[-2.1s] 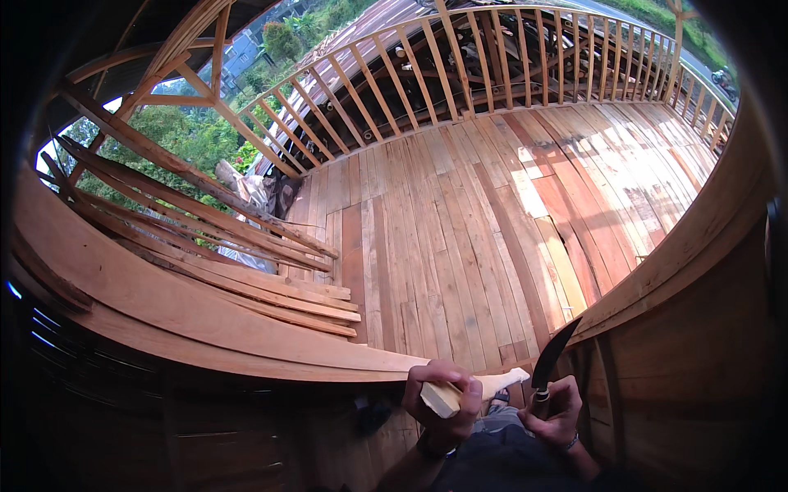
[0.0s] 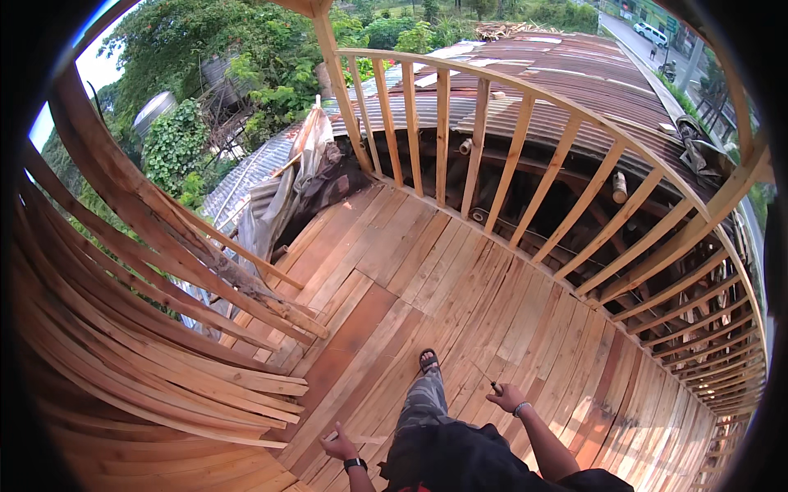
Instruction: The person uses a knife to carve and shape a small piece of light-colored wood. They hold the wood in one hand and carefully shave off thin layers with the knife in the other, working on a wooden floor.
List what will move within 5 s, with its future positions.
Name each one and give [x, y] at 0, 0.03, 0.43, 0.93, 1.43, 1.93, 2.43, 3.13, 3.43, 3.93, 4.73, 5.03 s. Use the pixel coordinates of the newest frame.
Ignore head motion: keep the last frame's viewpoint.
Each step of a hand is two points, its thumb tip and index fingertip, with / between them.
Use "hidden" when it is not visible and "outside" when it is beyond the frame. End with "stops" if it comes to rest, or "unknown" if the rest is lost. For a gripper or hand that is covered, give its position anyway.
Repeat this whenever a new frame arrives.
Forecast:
pale carved wooden stick: [363, 440] [366, 436] [363, 316] [341, 236] [323, 223] [325, 230] [329, 228] [326, 207] [333, 202] [352, 222] [359, 223] [354, 231]
curved-blade knife: [490, 381] [488, 373] [481, 278] [393, 179] [356, 186] [313, 207] [306, 198] [317, 168] [338, 169] [350, 207] [354, 212] [357, 230]
left hand: [337, 420]/[332, 431] [337, 414]/[331, 426] [333, 331]/[340, 345] [326, 266]/[337, 272] [313, 242]/[320, 246] [305, 244]/[310, 246] [309, 242]/[313, 246] [308, 217]/[311, 223] [322, 217]/[325, 220] [351, 241]/[354, 242] [370, 232]/[372, 231] [369, 238]/[369, 238]
right hand: [486, 397]/[500, 398] [484, 383]/[499, 383] [471, 285]/[484, 288] [392, 184]/[402, 184] [358, 188]/[364, 190] [318, 206]/[323, 209] [310, 199]/[314, 204] [319, 168]/[321, 174] [344, 171]/[348, 176] [356, 206]/[362, 208] [358, 211]/[363, 212] [360, 225]/[365, 224]

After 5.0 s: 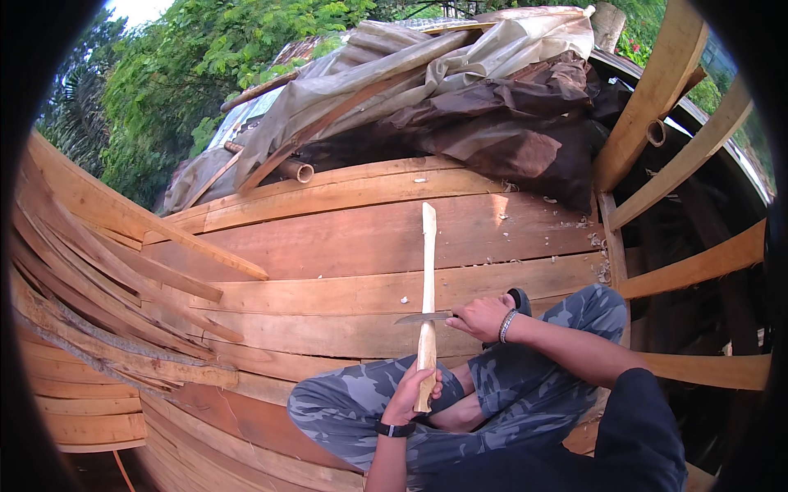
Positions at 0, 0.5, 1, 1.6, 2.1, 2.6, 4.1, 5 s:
pale carved wooden stick: [428, 307] [431, 309] [425, 316] [424, 315] [423, 317] [421, 317] [422, 317] [417, 322]
curved-blade knife: [436, 316] [437, 292] [430, 303] [434, 271] [425, 282] [420, 285] [428, 246] [417, 266]
left hand: [431, 368]/[433, 362] [431, 371]/[435, 361] [426, 380]/[430, 363] [422, 380]/[431, 360] [422, 379]/[431, 359] [415, 378]/[428, 357] [414, 377]/[428, 357] [409, 378]/[428, 360]
right hand: [451, 320]/[468, 318] [448, 293]/[469, 296] [441, 299]/[466, 299] [441, 276]/[461, 279] [439, 273]/[460, 276] [432, 278]/[451, 279] [434, 254]/[451, 256] [431, 262]/[448, 259]

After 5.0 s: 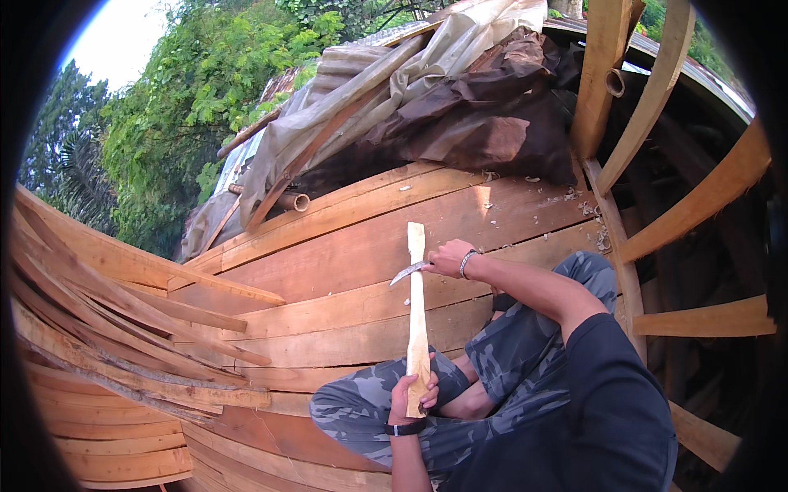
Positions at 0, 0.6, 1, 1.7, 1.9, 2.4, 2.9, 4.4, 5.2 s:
pale carved wooden stick: [417, 320] [419, 321] [418, 322] [426, 316] [419, 322] [427, 315] [423, 321] [438, 323] [442, 319]
curved-blade knife: [415, 268] [419, 273] [421, 254] [429, 244] [417, 282] [428, 246] [425, 287] [437, 262] [449, 247]
left hand: [416, 374]/[434, 355] [418, 378]/[434, 359] [420, 379]/[436, 359] [423, 374]/[437, 355] [426, 378]/[440, 359] [429, 374]/[445, 357] [426, 376]/[443, 359] [433, 382]/[450, 365] [435, 379]/[453, 363]
right hand: [426, 262]/[444, 257] [428, 265]/[447, 257] [432, 260]/[450, 254] [433, 253]/[452, 249] [431, 264]/[449, 257] [436, 258]/[453, 252] [435, 275]/[450, 263] [443, 282]/[457, 272] [454, 257]/[470, 253]

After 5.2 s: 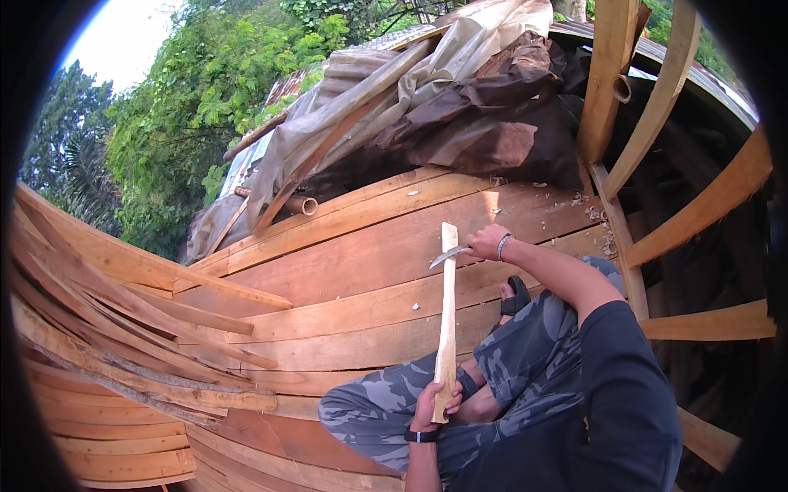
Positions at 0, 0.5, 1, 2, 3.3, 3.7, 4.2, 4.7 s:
pale carved wooden stick: [447, 323] [443, 327] [455, 318] [444, 312] [439, 323] [439, 331] [441, 336] [435, 338]
curved-blade knife: [453, 252] [447, 259] [463, 251] hidden hidden [446, 276] [448, 305] [440, 327]
left hand: [441, 383]/[458, 366] [444, 382]/[458, 370] [461, 344]/[471, 351] [452, 332]/[461, 340] [449, 341]/[460, 344] [444, 361]/[456, 356] [440, 390]/[455, 369] [438, 394]/[451, 373]
right hand: [459, 262]/[474, 257] [462, 254]/[478, 250] [450, 243]/[464, 247] [412, 283]/[429, 282] [414, 285]/[432, 284] [448, 271]/[463, 271] [459, 304]/[479, 295] [450, 313]/[475, 306]

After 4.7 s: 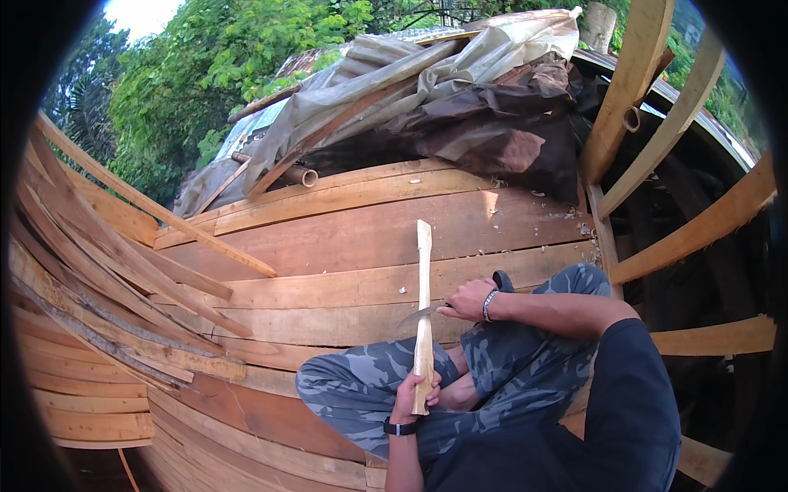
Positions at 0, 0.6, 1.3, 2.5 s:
curved-blade knife: [430, 310] [426, 304] [434, 270] [427, 281]
right hand: [442, 298]/[465, 296] [440, 294]/[457, 292] [438, 292]/[458, 291] [439, 279]/[457, 281]

